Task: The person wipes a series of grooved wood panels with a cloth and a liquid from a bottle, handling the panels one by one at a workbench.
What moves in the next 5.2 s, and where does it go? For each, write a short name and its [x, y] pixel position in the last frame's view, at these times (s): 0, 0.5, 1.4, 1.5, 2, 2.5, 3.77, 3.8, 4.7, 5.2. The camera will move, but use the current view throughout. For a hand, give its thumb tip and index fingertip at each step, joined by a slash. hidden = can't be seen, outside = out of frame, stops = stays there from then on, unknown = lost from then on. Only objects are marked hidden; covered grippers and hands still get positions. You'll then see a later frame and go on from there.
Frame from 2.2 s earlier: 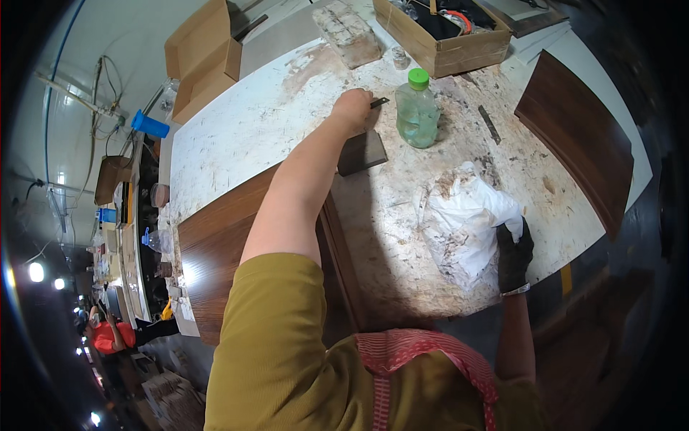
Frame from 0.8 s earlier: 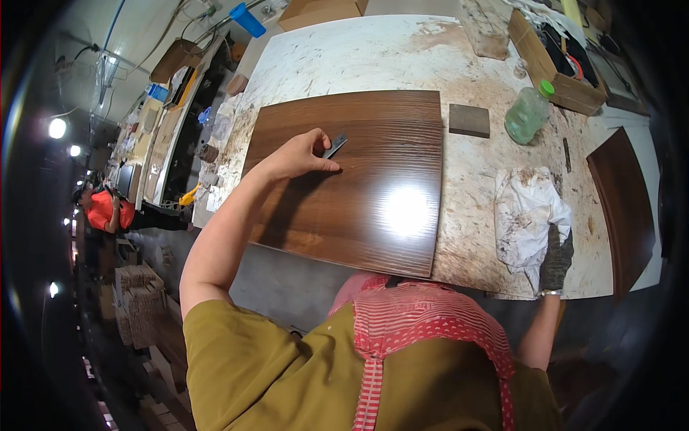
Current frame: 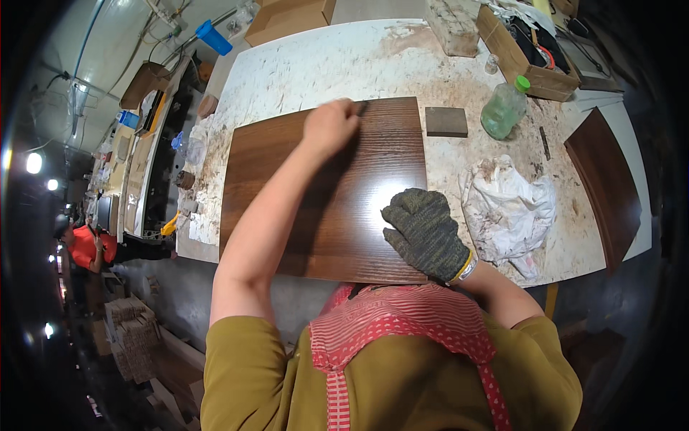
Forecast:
small dark metal blade: [360, 108] [363, 106] [368, 103] [364, 108] [343, 129] [343, 128] [214, 142] [211, 142] hidden hidden
large brown grooved wood panel: [332, 189] [332, 189] [329, 188] [331, 185] [334, 189] [334, 189] [304, 194] [303, 194] [309, 200] [315, 201]
left hand: [354, 118]/[349, 118] [327, 164]/[324, 157] [364, 114]/[359, 113] [392, 143]/[387, 139] [335, 139]/[326, 138] [335, 137]/[325, 139] [252, 135]/[251, 140] [244, 138]/[243, 143] [272, 202]/[268, 205] [290, 193]/[289, 197]
right hand: [392, 235]/[390, 210] [435, 174]/[435, 151] [404, 180]/[424, 149] [405, 178]/[425, 148] [403, 128]/[401, 93] [401, 131]/[397, 92] [360, 115]/[365, 95] [360, 115]/[365, 95] [369, 110]/[371, 91] [366, 109]/[371, 89]

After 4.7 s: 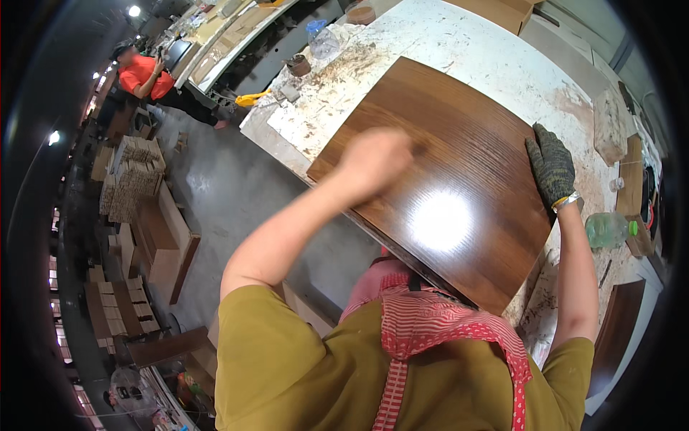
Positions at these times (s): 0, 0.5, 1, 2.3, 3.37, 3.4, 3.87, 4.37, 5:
small dark metal blade: hidden hidden hidden [543, 115] [567, 178] stops
stained white cloth: [541, 318] [541, 318] [541, 318] [541, 318] [572, 325] [573, 324] [580, 335] [564, 335] [568, 333]
plastic bottle with green cap: [608, 230] [608, 230] [608, 230] [608, 230] [608, 230] [608, 239] [576, 291] [570, 296] [584, 272]
large brown grooved wood panel: [441, 178] [444, 182] [447, 183] [471, 176] stops
left hand: [405, 154]/[397, 153] [420, 156]/[414, 157] [330, 165]/[327, 167] [537, 113]/[532, 107] [595, 240]/[602, 208] [595, 242]/[602, 212] [564, 286]/[576, 287] [560, 283]/[567, 287] [570, 271]/[575, 275]
right hand: [532, 142]/[539, 127] [530, 139]/[538, 125] [533, 137]/[540, 123] [569, 304]/[581, 300] [556, 346]/[562, 333] [556, 349]/[562, 334] [567, 344]/[577, 330] [558, 333]/[571, 321] [551, 332]/[566, 323]

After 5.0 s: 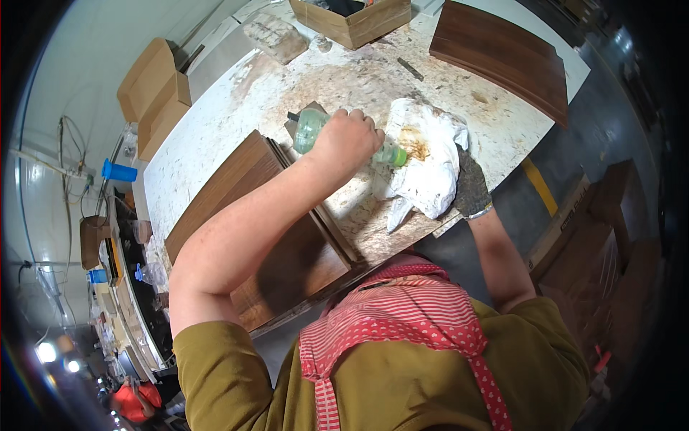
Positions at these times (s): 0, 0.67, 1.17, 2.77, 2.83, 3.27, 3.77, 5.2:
stained white cloth: [426, 157] [414, 161] [431, 145] [263, 206] [268, 202] [215, 208] [213, 196] [229, 275]
plastic bottle with green cap: [347, 138] [344, 129] [326, 64] [310, 64] stops
large brown grooved wood panel: [258, 228] [258, 228] [258, 228] [259, 246] [258, 248] [257, 251] stops
left hand: [355, 148]/[365, 139] [354, 138]/[366, 127] [331, 68]/[321, 56] [186, 252]/[172, 246] [186, 253]/[173, 245] [178, 254]/[181, 245] [182, 249]/[186, 236] [179, 250]/[179, 239]
right hand: [434, 171]/[435, 143] [428, 176]/[428, 145] [466, 150]/[458, 133] [286, 243]/[270, 223] [274, 230]/[267, 212] [213, 221]/[209, 212] [195, 218]/[202, 210] [237, 298]/[235, 284]

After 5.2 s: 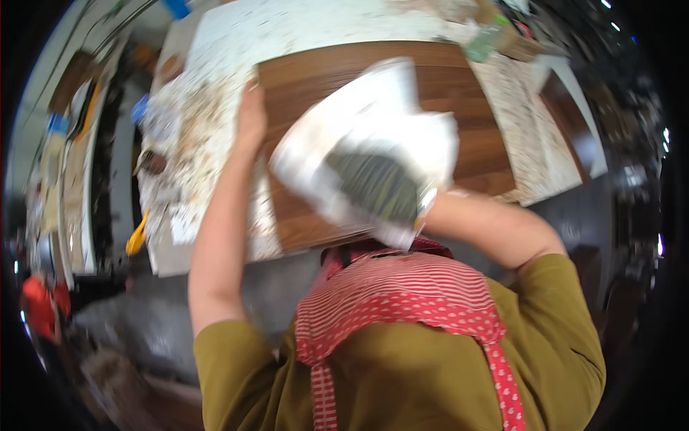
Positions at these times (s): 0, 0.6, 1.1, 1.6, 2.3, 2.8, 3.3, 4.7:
stained white cloth: [364, 145] [495, 135] [476, 98] [463, 129] [518, 124] [530, 117] [558, 129] [524, 132]
large brown grooved wood panel: [382, 140] [386, 139] [392, 137] [375, 139] [404, 135] [402, 122] stops
left hand: [256, 88]/[254, 80] [391, 44]/[372, 26] [394, 53]/[372, 46] [387, 52]/[364, 46] [395, 52]/[373, 44] [521, 89]/[512, 61] [539, 84]/[534, 81] [540, 62]/[532, 53]
right hand: [354, 181]/[353, 163] [471, 134]/[465, 125] [449, 93]/[439, 89] [430, 160]/[418, 141] [509, 95]/[506, 94] [557, 115]/[546, 102] [572, 134]/[571, 122] [546, 134]/[550, 116]

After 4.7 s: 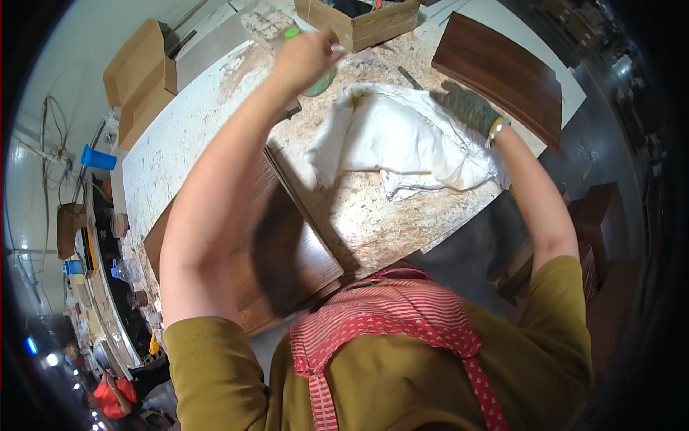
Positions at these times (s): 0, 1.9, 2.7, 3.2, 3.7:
stained white cloth: [404, 138] [388, 130] [396, 144] [419, 146] [399, 154]
plastic bottle with green cap: [314, 71] [314, 71] [296, 69] [334, 72] [334, 144]
left hand: [346, 52]/[334, 47] [309, 84]/[319, 87] [303, 72]/[281, 65] [331, 76]/[317, 63] [346, 149]/[356, 138]
right hand: [436, 121]/[434, 89] [420, 106]/[394, 92] [406, 169]/[409, 146] [440, 152]/[425, 147] [422, 166]/[417, 144]

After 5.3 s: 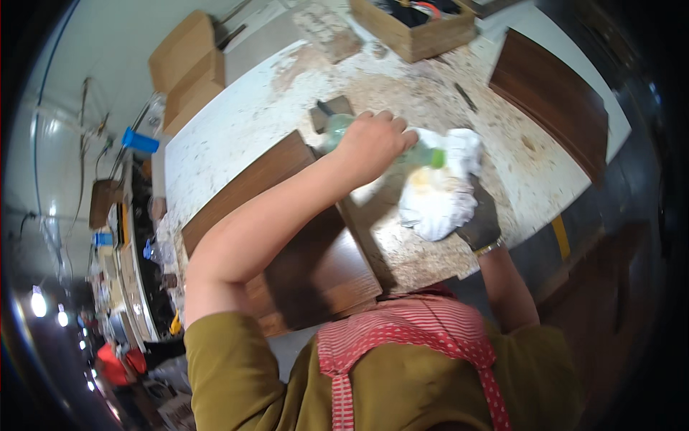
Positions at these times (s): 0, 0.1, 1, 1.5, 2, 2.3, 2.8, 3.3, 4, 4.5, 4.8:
stained white cloth: [441, 185] [454, 173] [269, 202] [209, 262] [199, 228] [230, 266] [321, 241] [266, 252] [295, 215] [291, 200] [315, 258]
plastic bottle with green cap: [379, 142] [403, 118] [358, 76] stops
large brown grooved wood panel: [282, 232] [282, 232] [278, 248] [276, 253] [257, 263] [270, 254] [283, 253] [285, 248] stops
left hand: [391, 149]/[404, 138] [398, 122]/[401, 102] [197, 229]/[190, 216] [195, 229]/[197, 215] [175, 224]/[182, 206] [194, 229]/[193, 213] [219, 206]/[212, 194] [215, 211]/[207, 198] [221, 188]/[222, 184] [229, 188]/[228, 195] [230, 186]/[229, 189]
right hand: [450, 201]/[455, 176] [488, 182]/[470, 173] [301, 231]/[290, 194] [215, 286]/[211, 266] [191, 237]/[186, 231] [239, 285]/[234, 272] [312, 264]/[313, 241] [260, 260]/[266, 244] [302, 247]/[293, 224] [302, 226]/[292, 204] [321, 287]/[304, 265]

